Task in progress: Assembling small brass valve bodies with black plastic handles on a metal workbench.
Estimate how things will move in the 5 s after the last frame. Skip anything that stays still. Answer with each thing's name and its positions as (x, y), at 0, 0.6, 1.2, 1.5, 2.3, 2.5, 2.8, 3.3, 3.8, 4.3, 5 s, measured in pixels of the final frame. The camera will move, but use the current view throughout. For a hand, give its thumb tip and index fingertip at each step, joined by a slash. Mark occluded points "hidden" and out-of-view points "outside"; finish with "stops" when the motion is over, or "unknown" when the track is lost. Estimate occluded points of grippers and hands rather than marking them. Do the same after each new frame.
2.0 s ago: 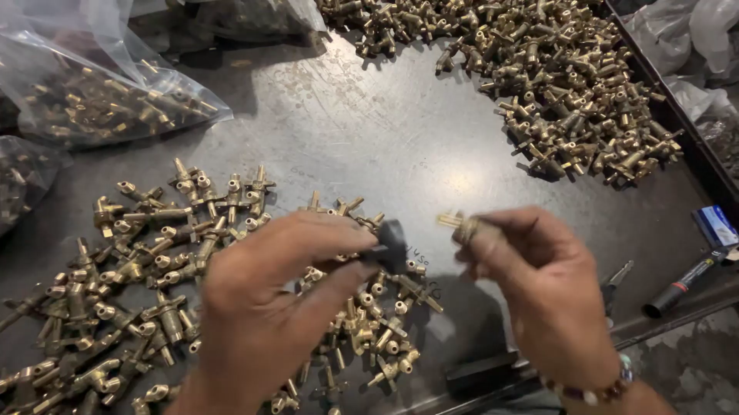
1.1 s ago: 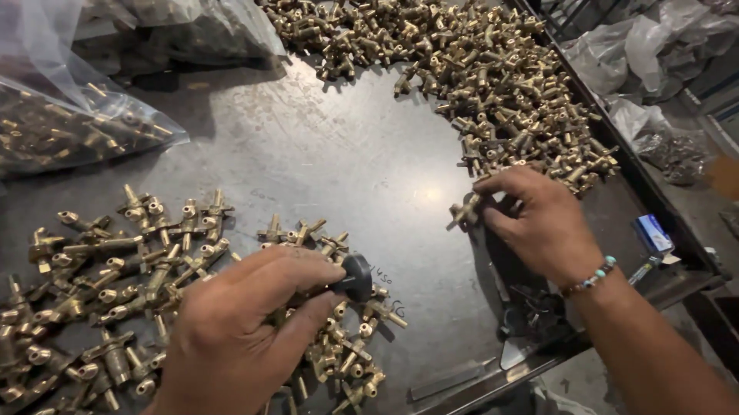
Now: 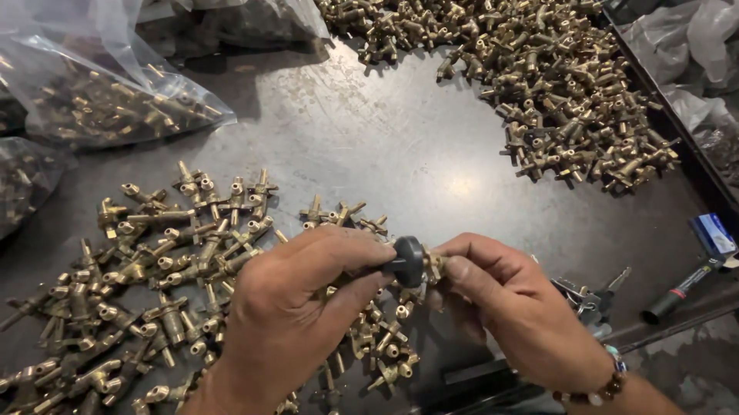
black plastic knob: (406, 262) (409, 274) (376, 239) (390, 256) (415, 270) (419, 273) (401, 277) (395, 258) (380, 248) (388, 257) (391, 253)
brass valve body: hidden hidden (542, 163) (507, 198) (444, 267) (446, 274) (432, 284) (452, 256) hidden hidden hidden
brass valve body: hidden hidden hidden (514, 143) (514, 143) (514, 143) (514, 143) (514, 143) (514, 143) (479, 187) (432, 246)
left hand: (384, 281)/(381, 251) (389, 290)/(388, 265) (354, 263)/(350, 236) (370, 273)/(369, 249) (394, 289)/(394, 260) (400, 293)/(399, 263) (378, 280)/(384, 251) (368, 279)/(375, 259) (362, 272)/(357, 245) (370, 280)/(368, 253) (371, 269)/(368, 245)
right hand: (457, 261)/(431, 273) (446, 274)/(427, 285) (523, 182)/(527, 140) (515, 203)/(522, 187) (470, 262)/(443, 268) (466, 263)/(443, 274) (448, 297)/(434, 281) (458, 249)/(442, 278) (548, 136)/(543, 113) (489, 191)/(493, 176) (448, 247)/(433, 232)

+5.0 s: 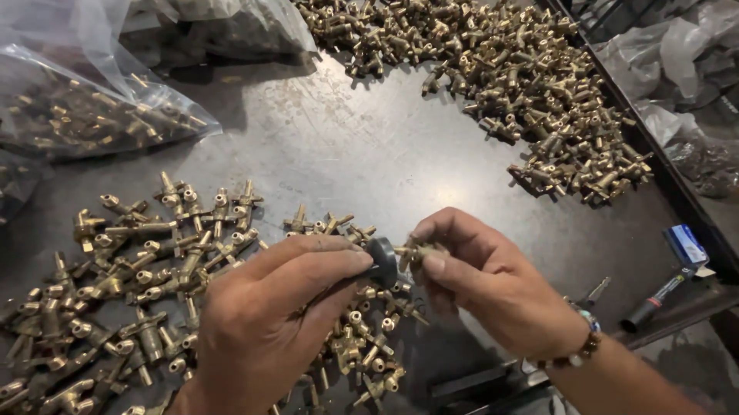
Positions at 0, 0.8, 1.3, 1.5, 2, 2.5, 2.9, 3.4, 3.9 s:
black plastic knob: (380, 263) (377, 266) (333, 236) (361, 254) (353, 265) (357, 254) (364, 256) (374, 255) (372, 254)
brass valve body: (420, 256) (409, 269) hidden hidden hidden hidden hidden hidden hidden
bunch of brass valve bodies: hidden hidden (569, 141) (569, 141) (547, 160) (535, 244) stops
brass valve body: hidden hidden hidden hidden hidden (466, 171) (451, 184) (406, 254) (403, 249)
left hand: (360, 279)/(357, 255) (361, 292)/(360, 261) (319, 268)/(314, 241) (342, 278)/(341, 254) (335, 286)/(337, 261) (337, 280)/(340, 249) (346, 277)/(341, 248) (356, 276)/(352, 247) (355, 274)/(351, 245)
right hand: (435, 257)/(420, 242) (421, 264)/(404, 264) (415, 265)/(419, 187) (498, 127)/(549, 62) (503, 167)/(505, 122) (479, 165)/(482, 142) (455, 180)/(456, 180) (416, 261)/(411, 246) (418, 255)/(411, 242)

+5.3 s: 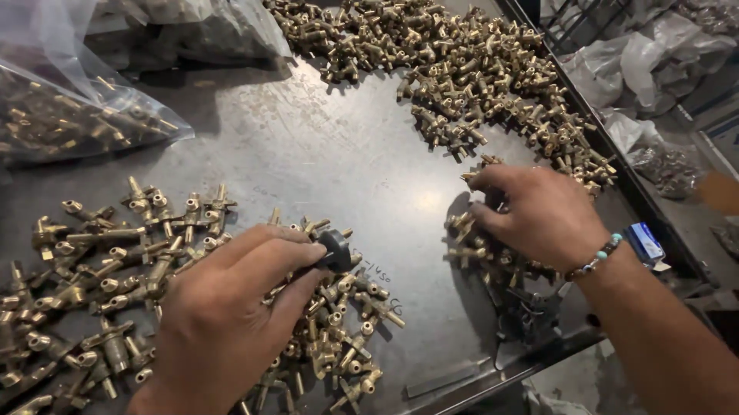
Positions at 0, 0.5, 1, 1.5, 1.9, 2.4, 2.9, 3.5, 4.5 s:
black plastic knob: (334, 250) (341, 255) (368, 272) (370, 271) (365, 297) (363, 292) (314, 238) (349, 266) (362, 283)
brass valve body: (491, 199) (493, 210) (407, 257) (404, 267) (398, 304) (392, 294) hidden hidden hidden
brass valve body: hidden hidden hidden hidden hidden hidden hidden (486, 199) (389, 277)
left hand: (321, 273)/(316, 249) (324, 275)/(322, 253) (349, 292)/(345, 266) (351, 292)/(349, 266) (344, 304)/(346, 271) (346, 309)/(343, 278) (303, 262)/(291, 235) (331, 282)/(329, 256) (347, 303)/(345, 277)
right hand: (474, 211)/(477, 187) (491, 201)/(477, 200) (436, 235)/(420, 248) (420, 248)/(414, 266) (388, 318)/(388, 296) (394, 307)/(382, 286) (444, 254)/(437, 204) (480, 213)/(481, 207) (405, 261)/(394, 272)

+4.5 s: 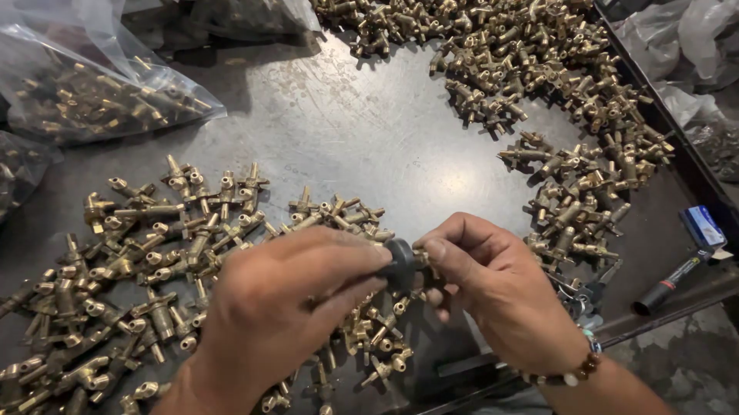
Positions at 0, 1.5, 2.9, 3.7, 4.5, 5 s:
black plastic knob: (398, 264) (382, 255) (357, 226) (306, 174) (368, 217) (402, 246)
brass valve body: (425, 261) (407, 261) (383, 221) (410, 144) hidden hidden
brass valve body: hidden hidden hidden (495, 241) (477, 225) (434, 241)
left hand: (382, 284)/(382, 257) (364, 276)/(374, 254) (336, 233)/(343, 222) (296, 192)/(275, 178) (350, 236)/(346, 214) (379, 261)/(380, 234)
right hand: (442, 244)/(430, 255) (424, 274)/(423, 251) (390, 230)/(391, 211) (440, 144)/(414, 123) (488, 237)/(488, 218) (460, 239)/(442, 239)

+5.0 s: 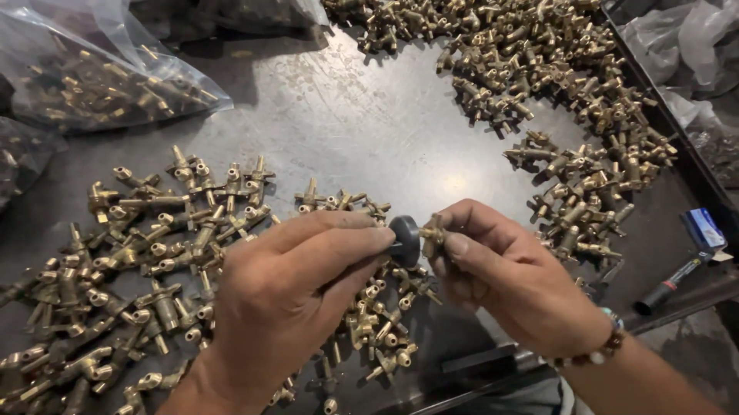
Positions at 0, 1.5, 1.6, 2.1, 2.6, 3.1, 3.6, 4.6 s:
black plastic knob: (403, 241) (354, 201) (367, 211) (394, 238) (396, 239) (410, 256) (405, 261) (403, 254)
brass valve body: hidden (505, 264) (505, 260) (488, 241) (439, 231) (433, 259) (425, 266) (426, 260)
left hand: (379, 256)/(382, 229) (342, 215)/(329, 202) (353, 230)/(346, 207) (373, 257)/(375, 231) (376, 257)/(378, 230) (389, 276)/(391, 248) (381, 276)/(383, 250) (384, 267)/(385, 240)
right hand: (459, 236)/(440, 236) (491, 291)/(470, 244) (503, 290)/(481, 244) (499, 258)/(495, 236) (453, 246)/(433, 230) (448, 241)/(417, 269) (430, 261)/(415, 272) (437, 257)/(416, 269)

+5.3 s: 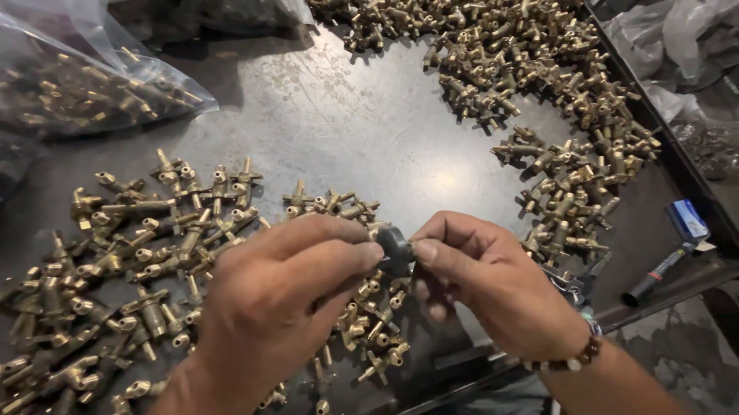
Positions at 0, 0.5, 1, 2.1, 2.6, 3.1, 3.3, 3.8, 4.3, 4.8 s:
black plastic knob: (393, 251) (342, 214) (376, 230) (386, 270) (375, 238) (371, 235) (374, 240) (369, 239) (370, 233) (388, 250)
brass valve body: hidden (537, 216) (513, 187) (418, 274) (438, 237) hidden hidden hidden hidden hidden
bunch of brass valve bodies: hidden hidden hidden (575, 217) (575, 217) (575, 203) (528, 205) (490, 224) stops
brass valve body: hidden hidden hidden hidden hidden hidden hidden (484, 133) (453, 169) (416, 250)
left hand: (370, 271)/(372, 250) (330, 236)/(322, 212) (360, 252)/(354, 228) (363, 280)/(366, 268) (357, 254)/(355, 235) (351, 256)/(349, 233) (353, 260)/(354, 235) (349, 259)/(348, 236) (353, 254)/(348, 226) (373, 265)/(368, 238)
right hand: (427, 244)/(416, 259) (505, 223)/(494, 182) (506, 212)/(515, 181) (420, 285)/(410, 257) (454, 245)/(432, 250) (543, 214)/(592, 162) (487, 225)/(524, 161) (495, 144)/(485, 121) (454, 194)/(445, 179) (415, 264)/(400, 239)

